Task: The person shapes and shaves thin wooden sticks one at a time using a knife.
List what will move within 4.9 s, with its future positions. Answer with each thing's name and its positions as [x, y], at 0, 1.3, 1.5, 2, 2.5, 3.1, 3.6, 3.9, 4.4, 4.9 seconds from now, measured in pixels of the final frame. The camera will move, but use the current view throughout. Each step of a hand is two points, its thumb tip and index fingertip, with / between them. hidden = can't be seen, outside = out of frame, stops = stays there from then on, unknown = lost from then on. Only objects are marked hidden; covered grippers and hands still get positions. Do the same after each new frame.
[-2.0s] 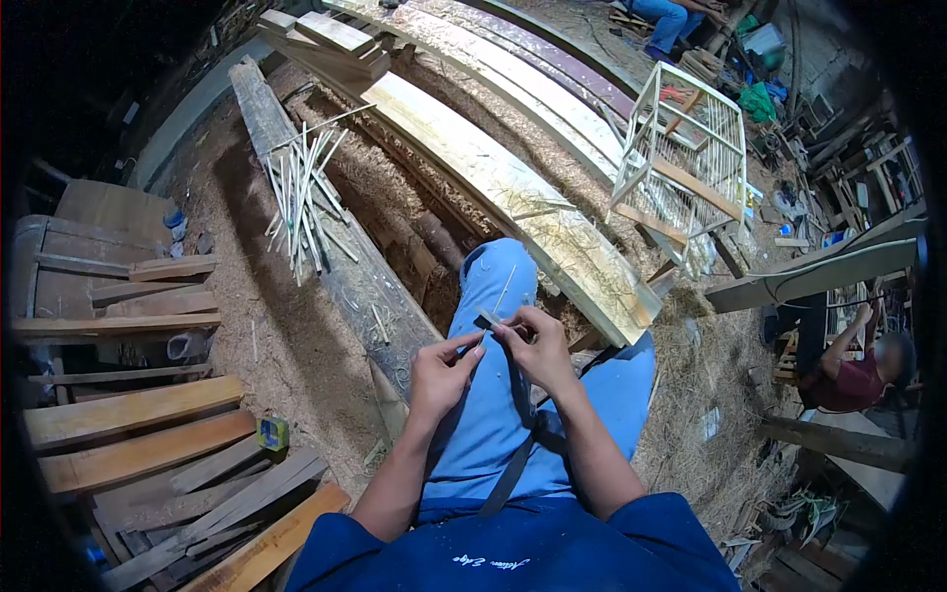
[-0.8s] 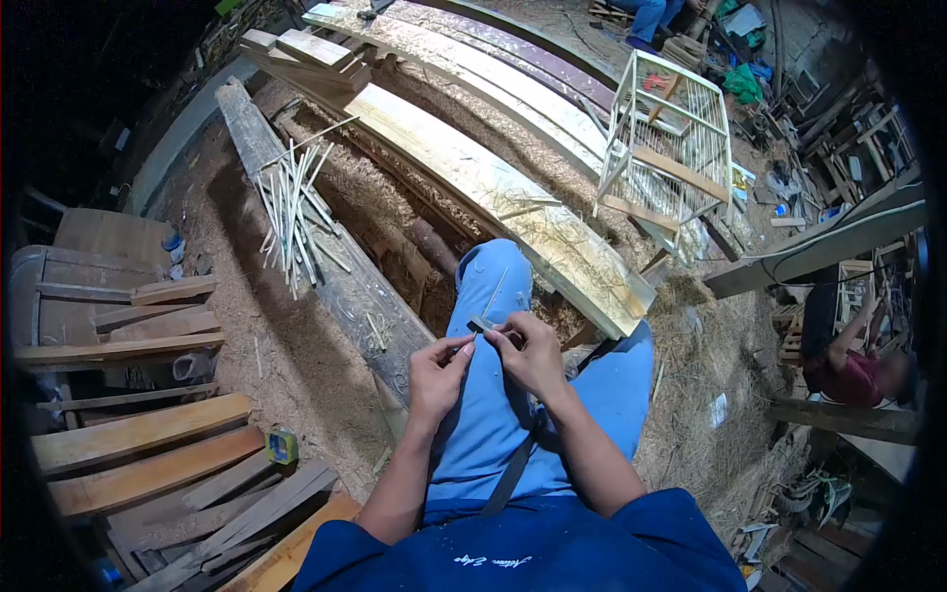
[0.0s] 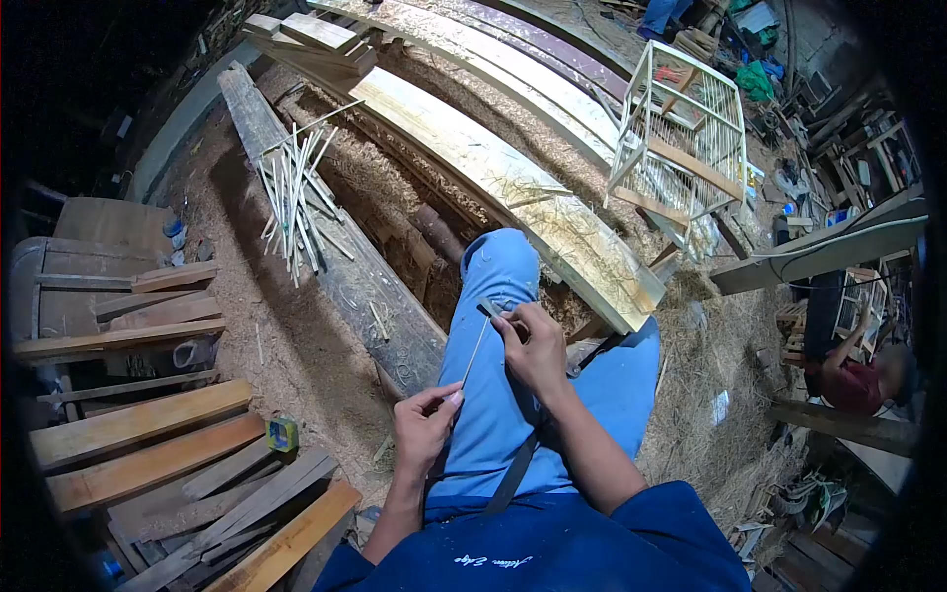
steel knife: [503, 318] [501, 325] [501, 321] [503, 331] [518, 311] [555, 313] [540, 313] [523, 308] [503, 312] [504, 303]
thin wooden stick: [475, 354] [478, 353] [472, 372] [485, 328] [479, 354] [496, 295] [496, 291] [491, 302] [491, 302] [478, 332]
left hand: [459, 395]/[459, 383] [463, 393]/[466, 384] [454, 415]/[457, 406] [472, 372]/[472, 361] [459, 403]/[462, 393] [483, 336]/[487, 324] [482, 334]/[485, 322] [482, 332]/[486, 321] [483, 331]/[483, 320] [464, 371]/[465, 359]
right hand: [499, 322]/[510, 321] [494, 327]/[508, 327] [495, 324]/[509, 324] [496, 334]/[509, 332] [512, 309]/[524, 310] [566, 298]/[541, 307] [546, 312]/[533, 301] [539, 322]/[528, 297] [522, 336]/[508, 308] [524, 338]/[507, 303]

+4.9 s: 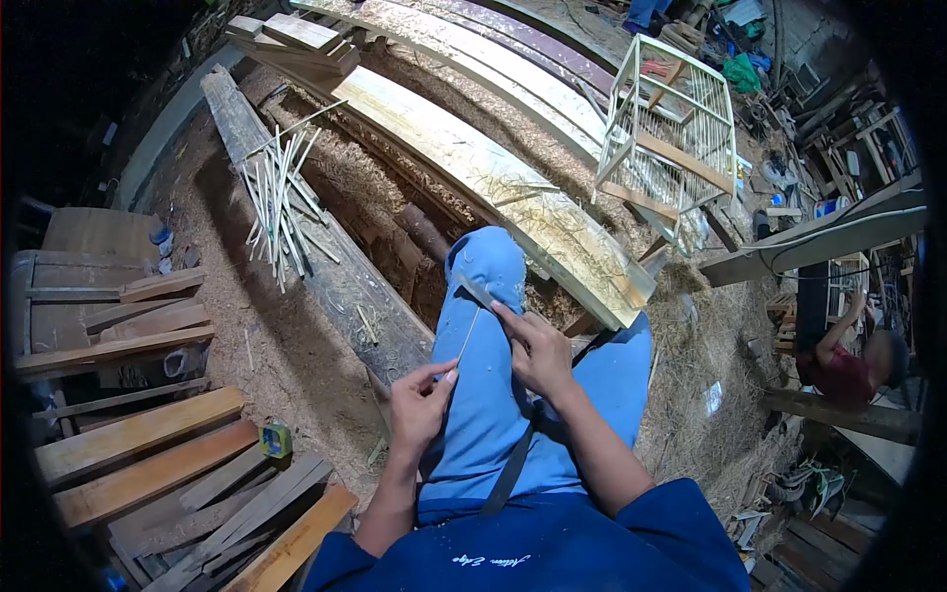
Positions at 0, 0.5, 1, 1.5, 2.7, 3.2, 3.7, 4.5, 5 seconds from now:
steel knife: [493, 303] [480, 318] [489, 308] [485, 317] [487, 321] [541, 305] [549, 302] [529, 292] [476, 347]
thin wooden stick: [468, 334] [477, 296] [466, 343] [470, 310] [463, 344] [467, 367] [488, 381] [468, 286] [492, 294]
left hand: [454, 374]/[455, 362] [465, 341]/[464, 324] [449, 384]/[454, 368] [462, 337]/[466, 323] [450, 373]/[458, 359] [443, 422]/[447, 404] [465, 425]/[465, 406] [459, 356]/[463, 357] [464, 351]/[466, 359]
right hand: [515, 339]/[496, 304] [506, 345]/[486, 314] [512, 336]/[495, 308] [508, 346]/[491, 314] [513, 349]/[496, 321] [521, 316]/[518, 306] [523, 324]/[511, 335] [533, 299]/[524, 277] [494, 375]/[480, 347]

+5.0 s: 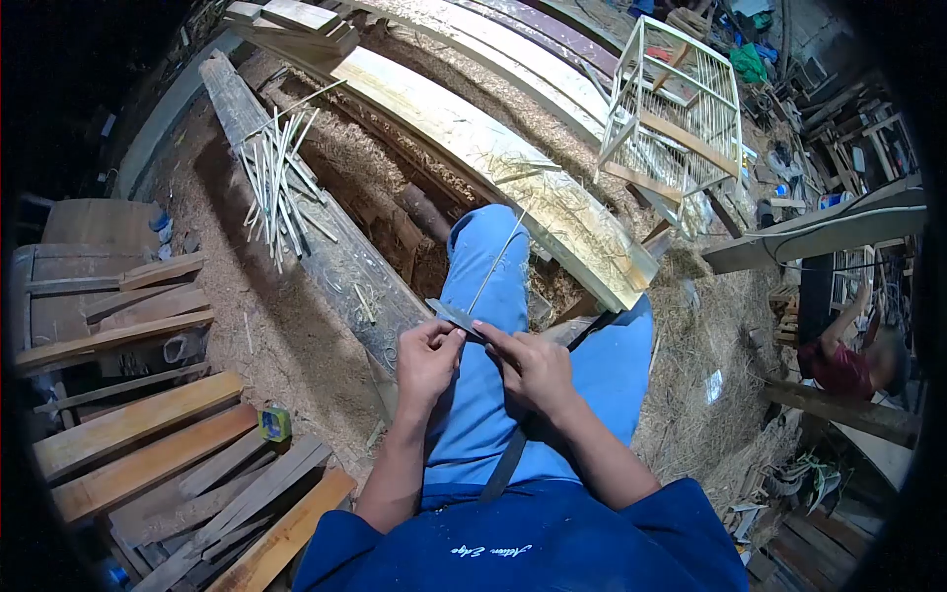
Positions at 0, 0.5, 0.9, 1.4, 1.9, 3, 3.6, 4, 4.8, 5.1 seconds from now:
steel knife: [473, 326] [488, 313] [475, 315] [489, 305] [486, 302] [494, 290] [486, 306] [486, 294] [487, 305] [490, 295]
thin wooden stick: [491, 271] [475, 302] [489, 267] [468, 317] [469, 302] [464, 323] [490, 289] [466, 326] [476, 315] [456, 351]
left hand: [462, 330]/[463, 338] [441, 372]/[445, 375] [459, 324]/[460, 325] [435, 391]/[437, 389] [448, 350]/[452, 355] [444, 366]/[450, 371] [465, 334]/[471, 344] [442, 378]/[451, 389] [454, 366]/[461, 374] [434, 401]/[443, 408]
right hand: [492, 355]/[478, 325] [507, 340]/[495, 314] [495, 342]/[480, 316] [506, 331]/[495, 304] [503, 328]/[493, 299] [509, 317]/[497, 288] [506, 332]/[493, 306] [506, 322]/[494, 295] [506, 331]/[494, 305] [506, 322]/[494, 295]

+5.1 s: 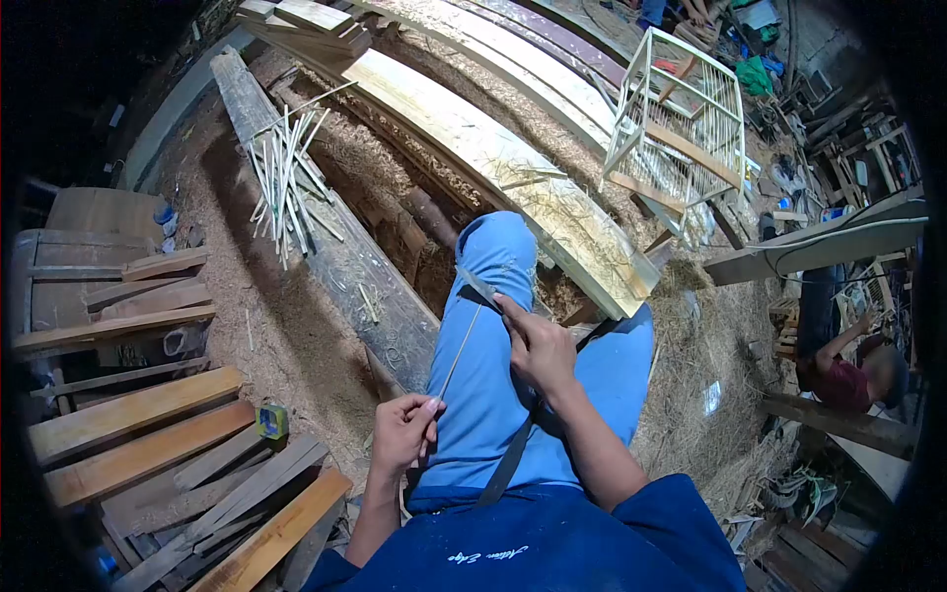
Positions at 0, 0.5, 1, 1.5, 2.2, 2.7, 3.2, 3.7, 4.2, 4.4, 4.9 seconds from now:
steel knife: [494, 297] [488, 312] [495, 296] [497, 327] [503, 316] [519, 324] [527, 322] [542, 293] [524, 317] [523, 299] [515, 274]
thin wooden stick: [459, 352] [497, 289] [463, 350] [493, 286] [456, 361] [485, 294] [527, 277] [516, 305] [526, 281] [523, 287] [491, 324]
left hand: [435, 400]/[444, 408] [470, 333]/[477, 343] [436, 399]/[446, 408] [468, 328]/[477, 340] [429, 408]/[438, 417] [463, 339]/[468, 334] [511, 320]/[508, 321] [492, 353]/[494, 353] [506, 323]/[505, 326] [505, 329]/[505, 331] [470, 374]/[471, 371]
right hand: [509, 325]/[498, 297] [503, 340]/[492, 312] [512, 324]/[502, 297] [514, 351]/[505, 327] [514, 342]/[508, 318] [534, 345]/[525, 319] [538, 348]/[535, 322] [546, 326]/[543, 299] [552, 360]/[531, 319] [551, 341]/[530, 299] [538, 316]/[522, 273]

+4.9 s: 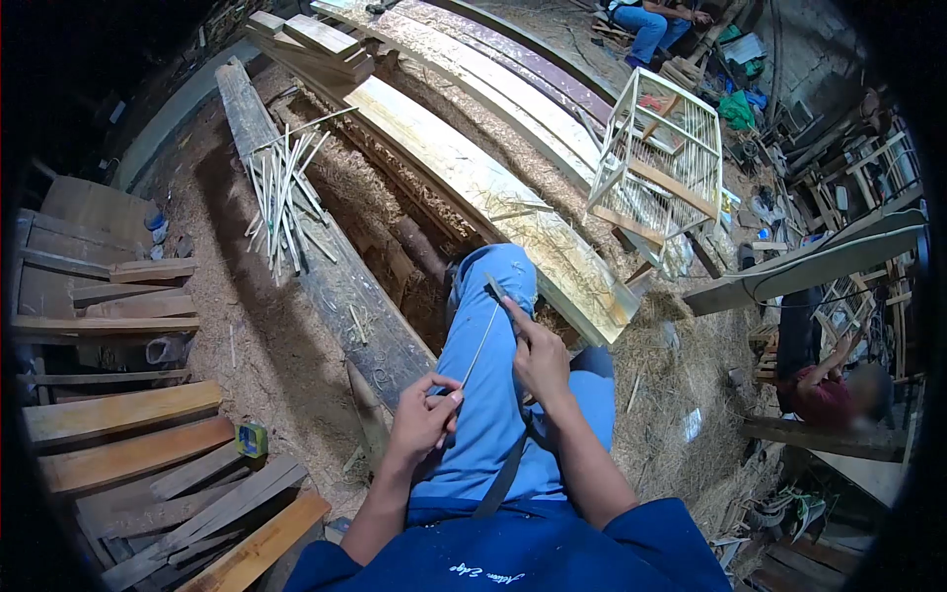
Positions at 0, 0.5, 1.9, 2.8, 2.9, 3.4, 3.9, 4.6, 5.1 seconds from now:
steel knife: [503, 299] [502, 324] [521, 308] [502, 333] [504, 327] [486, 344] [506, 321] [494, 334] [502, 320]
thin wooden stick: [479, 345] [501, 305] [487, 347] [491, 331] [487, 342] [490, 327] [469, 368] [498, 317] [465, 366]
left hand: [459, 392]/[459, 390] [481, 343]/[482, 345] [461, 385]/[465, 387] [470, 375]/[469, 374] [462, 389]/[463, 390] [467, 376]/[471, 364] [438, 414]/[447, 404] [473, 362]/[477, 357] [441, 407]/[447, 403]
right hand: [523, 339]/[510, 298] [520, 364]/[507, 326] [532, 342]/[526, 312] [523, 365]/[508, 332] [522, 360]/[509, 329] [506, 371]/[494, 343] [516, 348]/[512, 322] [508, 362]/[499, 336] [515, 347]/[509, 322]

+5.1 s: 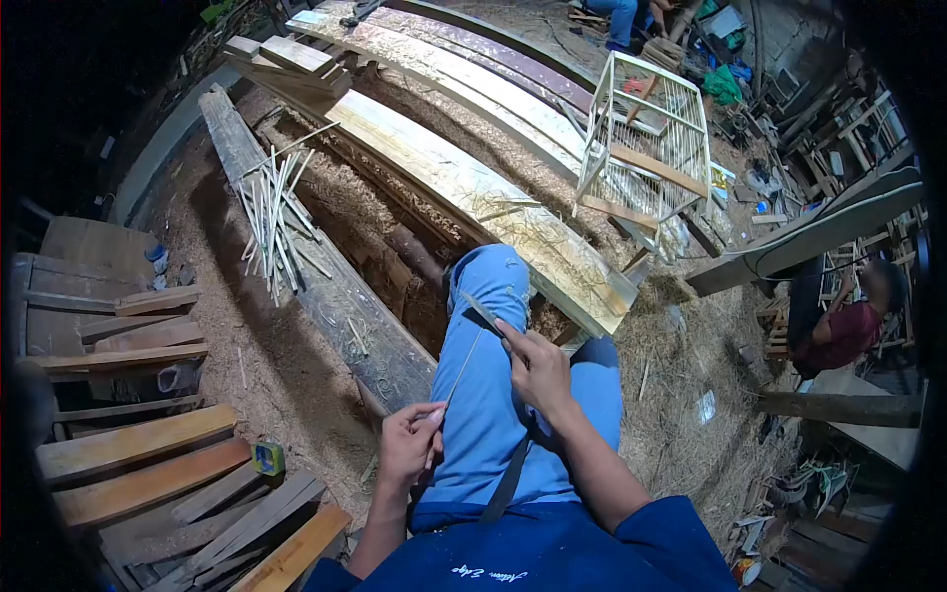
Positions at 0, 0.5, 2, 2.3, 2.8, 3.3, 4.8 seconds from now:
steel knife: [494, 321] [496, 331] [481, 342] [483, 334] [472, 357] [482, 349] [488, 339]
thin wooden stick: [462, 370] [485, 331] [471, 348] [455, 385] [480, 323] [457, 380] [456, 375]
left hand: [441, 413]/[447, 408] [464, 371]/[470, 364] [446, 395]/[450, 395] [428, 430]/[431, 432] [458, 365]/[461, 368] [435, 419]/[439, 418] [433, 416]/[436, 415]
right hand: [511, 347]/[501, 322] [507, 353]/[498, 328] [503, 371]/[488, 343] [503, 365]/[492, 337] [497, 387]/[476, 358] [508, 378]/[488, 349] [505, 367]/[494, 339]

